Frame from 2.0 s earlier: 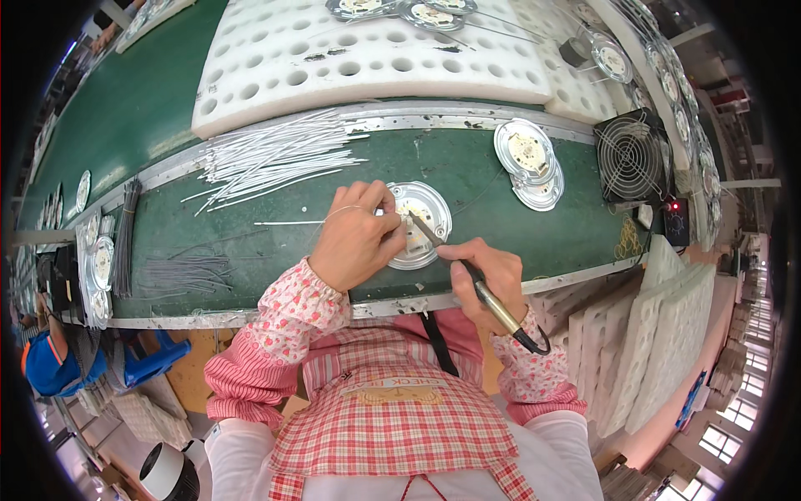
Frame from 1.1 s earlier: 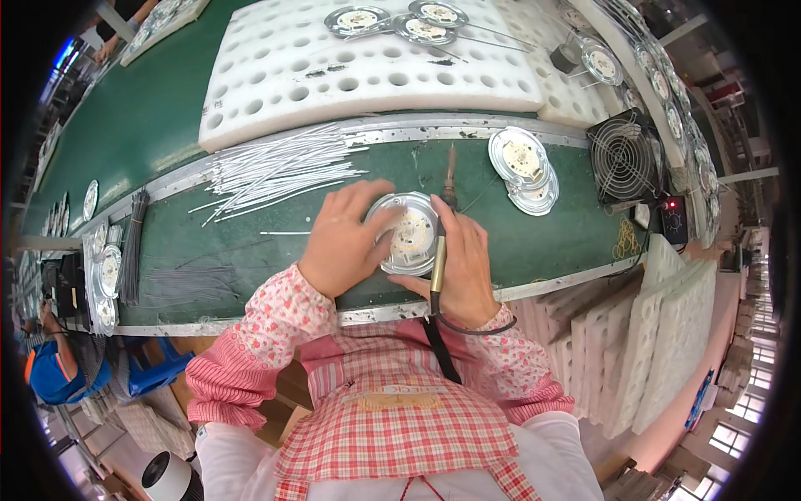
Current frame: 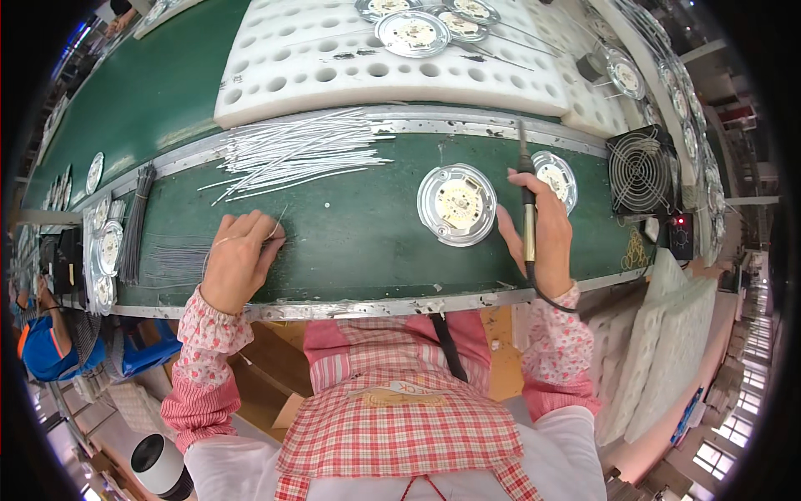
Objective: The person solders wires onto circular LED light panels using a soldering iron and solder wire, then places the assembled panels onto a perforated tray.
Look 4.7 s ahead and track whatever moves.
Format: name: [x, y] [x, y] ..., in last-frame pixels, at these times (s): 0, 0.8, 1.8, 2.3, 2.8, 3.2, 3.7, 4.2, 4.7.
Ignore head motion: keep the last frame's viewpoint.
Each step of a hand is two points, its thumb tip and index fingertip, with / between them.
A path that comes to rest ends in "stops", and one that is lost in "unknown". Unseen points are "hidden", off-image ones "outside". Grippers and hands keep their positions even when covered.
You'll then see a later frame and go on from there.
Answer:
soldering iron: [528, 213] [465, 201] [491, 225] [473, 219] [510, 261] [508, 277] [507, 268] [504, 269] [500, 273]
thin solder wire: [223, 240] [291, 199] [350, 203] [347, 199] [348, 213] [367, 213] [369, 209] [364, 216] [368, 227]
round LED panel: [457, 204] [438, 195] [461, 224] [436, 230] [434, 222] stops
gray wire: hidden hidden [407, 224] [349, 237] [295, 250] stops
left hand: [273, 246]/[274, 238] [369, 203]/[366, 196] [430, 224]/[436, 213] [440, 225]/[424, 214] [402, 226]/[399, 221] [415, 231]/[413, 222] [420, 226]/[419, 216] [413, 228]/[416, 220] [414, 231]/[419, 222]
right hand: [497, 212]/[516, 176] [416, 233]/[464, 160] [479, 265]/[476, 180] [427, 277]/[465, 191] [485, 251]/[490, 235] [485, 262]/[477, 249] [498, 252]/[483, 245] [494, 251]/[479, 246] [492, 259]/[477, 250]

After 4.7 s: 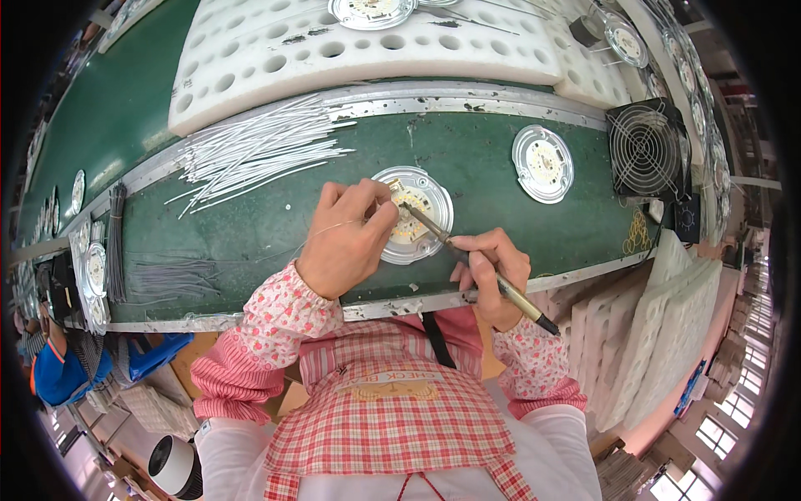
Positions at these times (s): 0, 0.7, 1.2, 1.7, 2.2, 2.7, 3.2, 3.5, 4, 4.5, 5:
soldering iron: [483, 269] [457, 210] [471, 276] [491, 228] [470, 246] [447, 203] [440, 218] [486, 281] [475, 289] [484, 273] [455, 231]
thin solder wire: [335, 225] [321, 229] [324, 225] [327, 219] [339, 227] [313, 208] [316, 200] [323, 214] [330, 222] [319, 238] [325, 253]
round LED panel: [409, 214] [403, 219] [430, 280] [436, 221] [432, 239] [408, 231] [396, 241] stops
white wire: hidden hidden hidden [286, 248] [290, 251] [278, 256] [263, 235] [269, 228] stops
gray wire: [265, 258] [254, 262] [294, 219] [341, 174] [343, 179] [374, 145] [386, 143] [393, 144] stops
left hand: [386, 225]/[390, 216] [365, 235]/[400, 210] [303, 162]/[301, 155] [413, 223]/[420, 209] [407, 234]/[414, 221] [389, 218]/[396, 207] [397, 201]/[372, 176] [381, 223]/[375, 215] [383, 229]/[379, 220] [379, 235]/[387, 218] [364, 246]/[392, 218]
right hand: [474, 254]/[457, 244] [414, 270]/[446, 177] [442, 311]/[455, 258] [457, 225]/[470, 196] [430, 251]/[455, 212] [392, 276]/[428, 163] [402, 258]/[427, 181] [457, 265]/[465, 243] [456, 278]/[447, 265] [468, 263]/[452, 251] [414, 265]/[446, 196]

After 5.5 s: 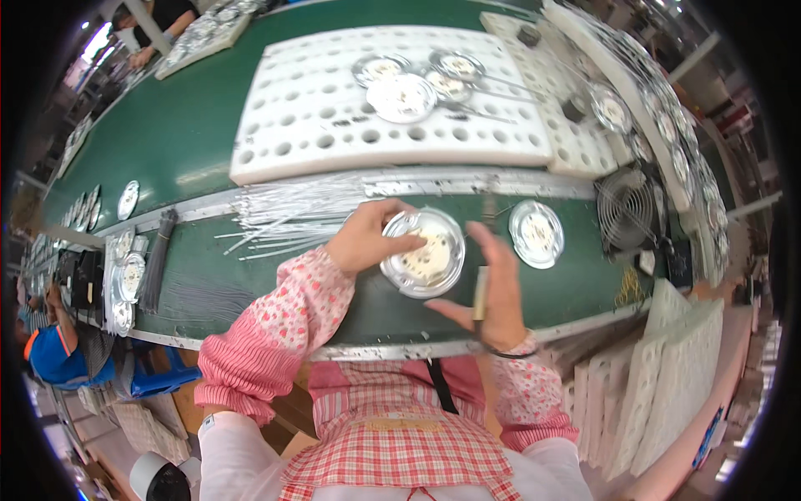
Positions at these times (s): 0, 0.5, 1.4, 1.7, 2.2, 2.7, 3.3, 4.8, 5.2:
soldering iron: [484, 261] [548, 246] [496, 279] [496, 283] [558, 274] [529, 266] [470, 288] [449, 262] [451, 273]
thin solder wire: hidden hidden hidden hidden hidden hidden [329, 314] [337, 271] [339, 279]
round LED panel: [423, 252] [389, 148] [406, 205] [407, 215] [364, 161] [329, 54] [335, 64] stops
round LED panel: [536, 234] [536, 234] [536, 234] [536, 234] [536, 234] [513, 239] [444, 259] [425, 286] [419, 296]
white wire: hidden hidden [241, 222] [238, 226] hidden hidden [305, 101] stops
gray wire: [440, 181] [469, 141] [478, 201] [478, 201] hidden hidden hidden hidden hidden
gray wire: hidden hidden hidden hidden hidden hidden [419, 310] [389, 285] [382, 298]
left hand: [423, 244]/[418, 221] [385, 138]/[393, 128] [405, 201]/[412, 172] [408, 208]/[415, 183] [359, 152]/[366, 139] [317, 66]/[298, 68] [381, 324]/[377, 323] [410, 289]/[410, 282] [398, 299]/[399, 293]
right hand: [437, 304]/[480, 231] [511, 255]/[560, 212] [488, 274]/[473, 248] [493, 274]/[473, 252] [563, 259]/[555, 237] [513, 256]/[535, 223] [445, 305]/[457, 300] [433, 331]/[438, 242] [398, 348]/[430, 260]

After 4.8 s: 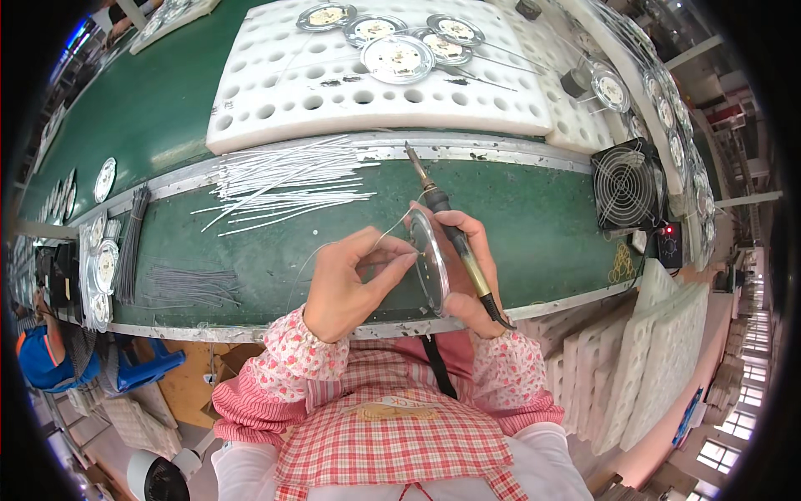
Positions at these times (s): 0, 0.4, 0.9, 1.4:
soldering iron: [456, 233] [457, 244] [448, 250] [426, 243]
thin solder wire: [328, 244] [330, 253] [376, 247] [316, 236]
round LED panel: [429, 259] [422, 270] [417, 279] [401, 258]
left hand: [409, 262]/[408, 254] [396, 273]/[396, 267] [386, 271]/[386, 267] [374, 229]/[361, 227]
right hand: [441, 309]/[440, 211] [399, 328]/[434, 231] [400, 338]/[425, 242] [393, 289]/[415, 219]

